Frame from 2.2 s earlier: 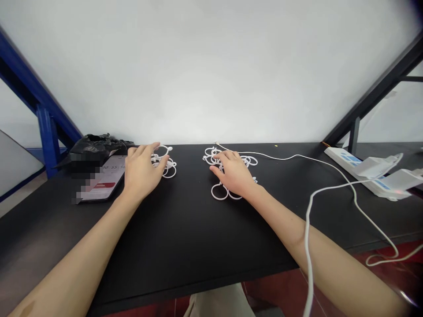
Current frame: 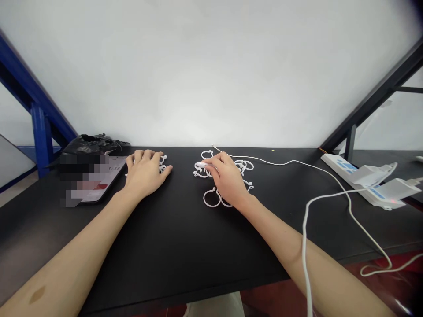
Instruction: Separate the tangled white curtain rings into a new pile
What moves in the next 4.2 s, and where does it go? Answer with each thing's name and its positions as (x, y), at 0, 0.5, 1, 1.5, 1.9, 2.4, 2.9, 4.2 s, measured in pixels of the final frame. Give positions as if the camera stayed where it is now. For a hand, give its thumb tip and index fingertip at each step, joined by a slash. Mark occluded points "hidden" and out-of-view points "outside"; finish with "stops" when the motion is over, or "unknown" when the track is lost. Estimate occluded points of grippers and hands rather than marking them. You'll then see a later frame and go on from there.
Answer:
white curtain ring: (206, 165) (207, 158) (201, 172) (165, 151) (157, 160) hidden hidden hidden
white curtain ring: hidden hidden hidden hidden (201, 165) (197, 171) (197, 174) (140, 159)
left hand: (171, 164)/(164, 154) (196, 172)/(192, 176) (204, 181)/(201, 179) (169, 158)/(169, 159) (149, 164)/(156, 163) (189, 174)/(196, 164) (194, 182)/(194, 180) (141, 161)/(139, 164)
right hand: (209, 164)/(202, 162) (203, 160)/(203, 157) (204, 159)/(204, 166) (215, 153)/(212, 157) (203, 176)/(205, 170) (204, 172)/(203, 173) (203, 177)/(199, 176) (209, 183)/(211, 183)

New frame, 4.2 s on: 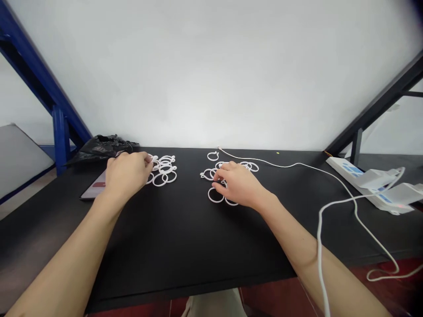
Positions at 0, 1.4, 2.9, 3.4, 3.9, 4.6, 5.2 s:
white curtain ring: (220, 180) (205, 176) (157, 163) hidden hidden hidden hidden
white curtain ring: hidden hidden (219, 167) (211, 171) (205, 173) (196, 166) (196, 172)
left hand: (151, 161)/(149, 164) (206, 181)/(199, 190) (162, 165)/(161, 164) (183, 163)/(182, 163) (208, 180)/(207, 185) (202, 176)/(199, 171) (194, 165)/(199, 171)
right hand: (215, 183)/(217, 183) (204, 170)/(209, 175) (215, 175)/(216, 177) (215, 166)/(214, 170) (208, 173)/(201, 177) (199, 176)/(197, 173) (203, 173)/(201, 167)

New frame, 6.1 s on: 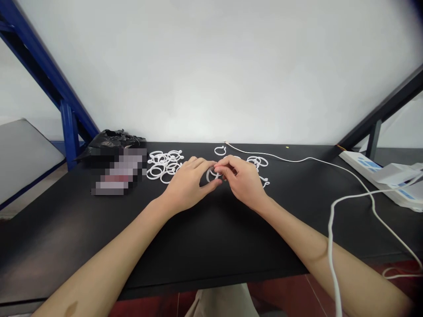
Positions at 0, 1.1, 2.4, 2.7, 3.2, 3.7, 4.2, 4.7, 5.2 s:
white curtain ring: (213, 175) (181, 160) hidden hidden hidden hidden hidden hidden hidden
white curtain ring: hidden (218, 173) (211, 176) (212, 175) (159, 156) hidden hidden hidden hidden
white curtain ring: hidden hidden hidden hidden (230, 161) (223, 164) (203, 170) (209, 169) (210, 170)
left hand: (218, 180)/(217, 168) (184, 161)/(184, 150) (215, 180)/(218, 172) (215, 181)/(218, 171) (164, 161)/(159, 156) (186, 161)/(186, 152) (204, 176)/(202, 181) (210, 174)/(207, 178) (212, 175)/(210, 178)
right hand: (218, 166)/(216, 171) (218, 177)/(216, 178) (214, 169)/(213, 173) (214, 168)/(213, 174) (231, 163)/(233, 157) (227, 167)/(226, 169) (214, 177)/(211, 174) (215, 169)/(210, 165) (216, 167)/(214, 167)

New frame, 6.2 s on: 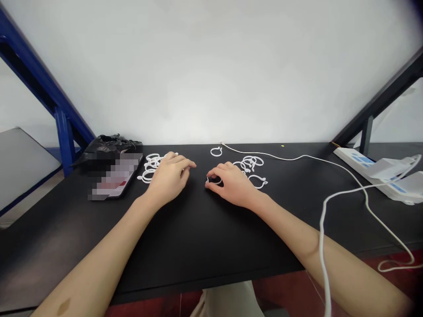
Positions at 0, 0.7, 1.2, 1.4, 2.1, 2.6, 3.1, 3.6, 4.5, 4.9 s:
white curtain ring: (214, 179) (206, 175) (206, 176) (201, 169) hidden hidden hidden hidden hidden hidden
white curtain ring: (216, 151) (216, 151) (216, 151) (216, 151) (216, 151) (212, 167) (206, 163) (203, 167) (208, 176) (208, 176)
left hand: (188, 166)/(196, 168) (212, 182)/(210, 173) (212, 185)/(211, 173) (205, 173)/(203, 160) (163, 155)/(156, 151) (184, 159)/(186, 157) (205, 166)/(207, 170) (207, 170)/(205, 176) (204, 185)/(207, 186) (210, 181)/(205, 189)
right hand: (207, 185)/(208, 179) (209, 171)/(205, 168) (207, 172)/(209, 178) (209, 169)/(208, 161) (212, 165)/(214, 155) (217, 173)/(211, 176) (209, 175)/(207, 180) (208, 178)/(207, 181) (209, 168)/(209, 173) (208, 169)/(209, 174)

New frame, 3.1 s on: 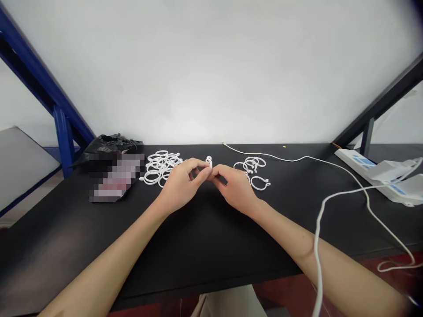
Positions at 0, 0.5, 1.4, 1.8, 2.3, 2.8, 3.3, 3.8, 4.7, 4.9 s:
white curtain ring: (209, 165) (207, 169) (212, 178) (212, 178) (179, 156) hidden hidden hidden hidden hidden
white curtain ring: hidden hidden hidden hidden hidden (230, 171) (208, 170) (216, 174) (214, 179) (211, 174)
left hand: (209, 168)/(210, 171) (211, 171)/(208, 177) (208, 187)/(210, 188) (214, 183)/(208, 190) (182, 161)/(183, 161) (188, 169)/(193, 170) (208, 179)/(209, 179) (209, 179)/(217, 183) (215, 185)/(213, 190) (212, 182)/(210, 187)
right hand: (212, 177)/(210, 181) (211, 180)/(211, 183) (213, 169)/(212, 174) (211, 170)/(212, 175) (231, 166)/(236, 164) (229, 174)/(229, 175) (216, 174)/(211, 175) (220, 162)/(219, 167) (214, 170)/(217, 177) (214, 168)/(215, 170)

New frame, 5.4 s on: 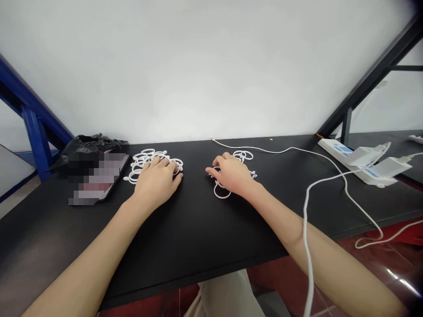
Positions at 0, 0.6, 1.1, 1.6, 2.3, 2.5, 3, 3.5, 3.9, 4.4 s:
white curtain ring: (217, 173) (209, 176) (202, 171) (198, 167) (167, 157) hidden hidden hidden hidden hidden
white curtain ring: hidden hidden hidden hidden hidden (210, 175) (209, 174) (205, 168) (198, 166) (198, 161)
white curtain ring: (222, 190) (226, 200) (223, 201) (223, 201) (223, 201) (215, 186) (215, 185) (209, 180) (206, 183) (206, 183)
left hand: (179, 172)/(175, 175) (194, 175)/(193, 178) (198, 177)/(196, 176) (196, 174)/(196, 181) (173, 161)/(168, 170) (175, 169)/(169, 178) (184, 165)/(178, 175) (192, 172)/(191, 176) (196, 171)/(197, 175) (195, 169)/(197, 174)
right hand: (208, 167)/(214, 167) (203, 167)/(208, 172) (198, 161)/(203, 164) (198, 160)/(199, 162) (199, 173)/(210, 175) (199, 176)/(204, 177) (197, 177)/(204, 167) (197, 170)/(201, 163) (198, 157)/(202, 157) (203, 150)/(202, 160)

